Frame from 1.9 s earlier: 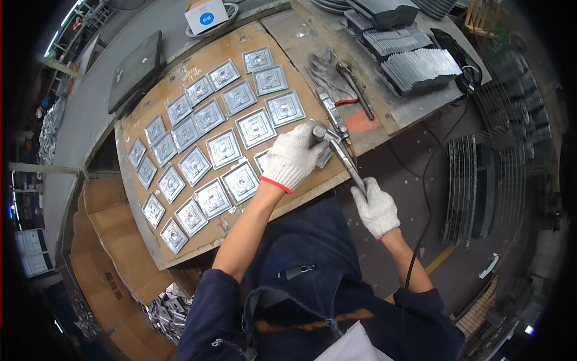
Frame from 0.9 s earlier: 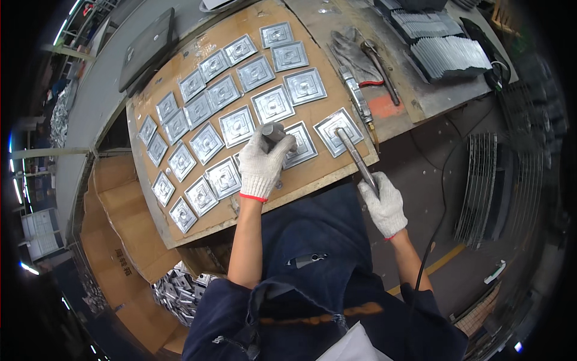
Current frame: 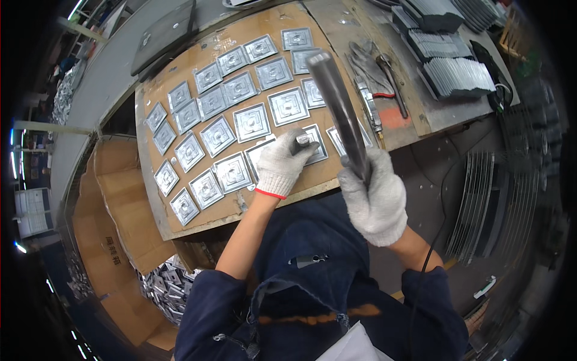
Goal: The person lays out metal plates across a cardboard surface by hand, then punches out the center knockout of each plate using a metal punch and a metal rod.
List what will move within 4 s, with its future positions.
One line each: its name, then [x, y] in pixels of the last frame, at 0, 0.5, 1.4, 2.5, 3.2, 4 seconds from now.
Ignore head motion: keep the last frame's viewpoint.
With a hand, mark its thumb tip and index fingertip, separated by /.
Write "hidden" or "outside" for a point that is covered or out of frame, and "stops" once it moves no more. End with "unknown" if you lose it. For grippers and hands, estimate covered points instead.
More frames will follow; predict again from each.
long metal rod: [342, 113] [350, 139] [350, 152] [328, 142] [333, 140] [335, 155]
right hand: [337, 170]/[350, 153] [354, 178]/[364, 171] [355, 180]/[364, 176] [346, 178]/[359, 171] [344, 163]/[356, 159] [341, 183]/[351, 177]

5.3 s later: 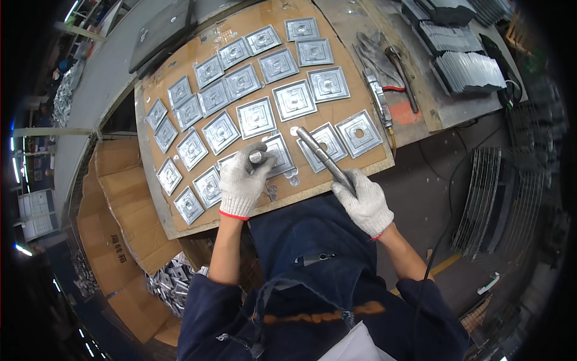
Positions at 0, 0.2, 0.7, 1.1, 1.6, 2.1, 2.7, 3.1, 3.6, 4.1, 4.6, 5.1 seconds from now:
short metal punch: [256, 159] [258, 158] [261, 161] [266, 151] [256, 165] [219, 174] [225, 172] [232, 173] [232, 172] [208, 184] [194, 192] [197, 190]
long metal rod: [325, 159] [310, 150] [273, 165] [315, 170] [302, 150] [315, 183] [267, 172] [229, 175] [284, 175] [257, 161] [284, 184] [226, 182]
square metal plate: [275, 157] [275, 157] [275, 157] [277, 164] [291, 168] [294, 164] stops
square metal plate: [227, 166] [227, 166] [227, 166] [227, 166] [227, 166] [227, 166] [227, 166] [227, 166] [247, 171] [245, 172] [251, 169] [246, 170]
left hand: [273, 159]/[263, 147] [277, 158]/[267, 146] [275, 161]/[269, 150] [279, 159]/[272, 147] [272, 168]/[268, 151] [234, 172]/[228, 164] [239, 171]/[230, 162] [242, 172]/[237, 161] [244, 175]/[236, 161] [226, 180]/[217, 166] [207, 187]/[199, 180] [209, 186]/[204, 183]
right hand: [335, 186]/[342, 176] [324, 181]/[331, 165] [299, 190]/[314, 181] [328, 194]/[341, 187] [318, 178]/[330, 167] [325, 205]/[335, 198] [282, 197]/[294, 187] [253, 195]/[266, 182] [298, 196]/[313, 187] [276, 185]/[288, 170] [297, 204]/[307, 194] [247, 203]/[257, 189]

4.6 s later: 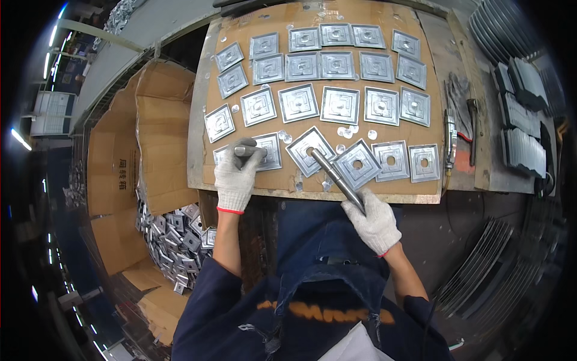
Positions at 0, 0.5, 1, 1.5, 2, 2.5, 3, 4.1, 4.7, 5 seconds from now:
short metal punch: [242, 152] [245, 150] [251, 149] [250, 156] [230, 160] [202, 165] [210, 162] [219, 161] [203, 163] [195, 160]
long metal rod: [338, 179] [292, 156] [255, 144] [285, 156] [299, 171] [290, 193] [301, 188] [215, 160] [269, 180] [263, 171]
square metal plate: [264, 152] [264, 152] [264, 152] [267, 160] [255, 156] [254, 160] [266, 144] stops
square metal plate: [222, 157] [222, 157] [222, 157] [222, 157] [222, 157] [222, 157] [222, 157] [222, 157] [230, 162] [233, 163]
left hand: [258, 151]/[251, 141] [260, 151]/[255, 146] [261, 154]/[258, 149] [263, 159]/[260, 146] [247, 162]/[243, 149] [218, 160]/[213, 155] [224, 160]/[219, 154] [230, 162]/[225, 157] [220, 163]/[214, 154] [209, 159]/[204, 151]
right hand: [345, 204]/[354, 198] [307, 186]/[319, 175] [279, 179]/[297, 168] [300, 181]/[316, 174] [312, 194]/[325, 181] [302, 213]/[317, 207] [309, 208]/[321, 202] [242, 182]/[257, 169] [281, 201]/[296, 196] [276, 195]/[290, 188]

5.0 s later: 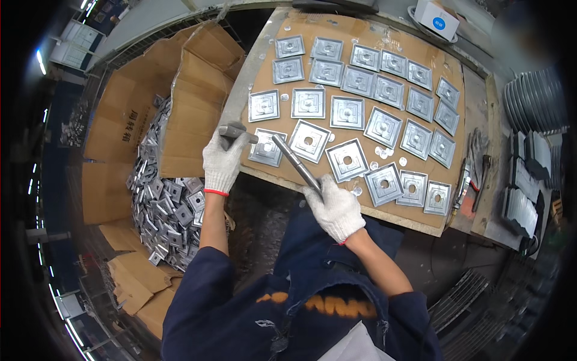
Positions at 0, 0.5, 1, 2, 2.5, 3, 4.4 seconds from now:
short metal punch: [230, 133] [254, 147] [234, 141] [246, 92] [252, 93] [258, 88] [259, 86]
long metal rod: [298, 165] [316, 177] [325, 178] [313, 190] [314, 185] [275, 59] [327, 121]
left hand: [246, 136]/[241, 127] [257, 156]/[256, 154] [239, 149]/[244, 146] [260, 94]/[255, 92] [264, 97]/[256, 97] [268, 95]/[258, 96] [272, 89]/[267, 88]
right hand: [306, 191]/[318, 188] [322, 200]/[332, 195] [328, 201]/[339, 200] [320, 211]/[329, 207] [318, 206]/[331, 202] [288, 104]/[304, 102] [329, 140]/[340, 144]

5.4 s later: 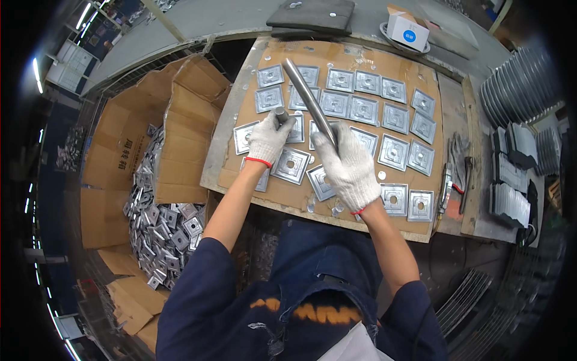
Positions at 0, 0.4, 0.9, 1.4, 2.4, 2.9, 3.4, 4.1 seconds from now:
short metal punch: [281, 116] [283, 121] [269, 113] [263, 119] [270, 115] [272, 118] [272, 116] [260, 126]
long metal rod: [311, 104] [291, 114] [317, 156] [339, 175] [314, 156] [266, 77] [315, 113] [297, 125]
square metal plate: [293, 128] [293, 128] [283, 134] [279, 137] [284, 130] [284, 130] [284, 130] [277, 136]
left hand: [293, 121]/[284, 120] [296, 121]/[286, 118] [285, 119]/[280, 114] [274, 123]/[271, 123] [280, 119]/[271, 118] [284, 123]/[274, 117] [282, 122]/[274, 122] [272, 133]/[271, 123]
right hand: [316, 139]/[325, 138] [301, 136]/[318, 138] [320, 173]/[331, 173] [341, 196]/[348, 197] [319, 177]/[329, 178] [279, 119]/[295, 114] [316, 143]/[328, 147] [303, 146]/[313, 146]

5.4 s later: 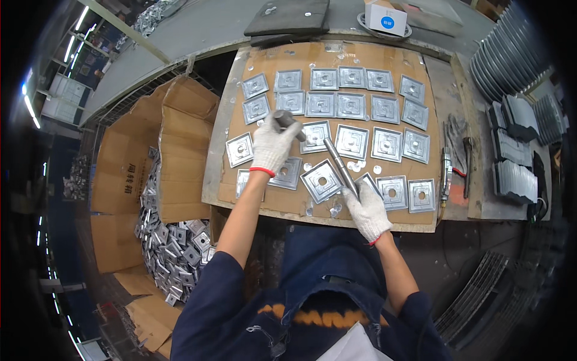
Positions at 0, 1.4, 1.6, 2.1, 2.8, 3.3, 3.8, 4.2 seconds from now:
short metal punch: [284, 119] [307, 125] [299, 122] [299, 122] [303, 124] [307, 125] [296, 113] [274, 117]
long metal rod: [342, 169] [320, 123] [342, 129] [353, 151] [288, 77] [340, 109] [346, 141] [380, 163]
square metal plate: [316, 137] [316, 137] [316, 137] [316, 137] [316, 137] [316, 137] [310, 144] [305, 142]
left hand: [299, 125]/[291, 119] [319, 128]/[309, 126] [314, 128]/[304, 129] [311, 128]/[304, 128] [297, 132]/[290, 126] [319, 131]/[306, 126] [304, 120]/[296, 116] [292, 120]/[286, 119]
right hand: [344, 190]/[351, 188] [329, 153]/[345, 153] [346, 163]/[359, 162] [356, 175]/[364, 176] [310, 130]/[322, 122] [351, 139]/[363, 140] [349, 165]/[359, 165] [381, 185]/[389, 187]

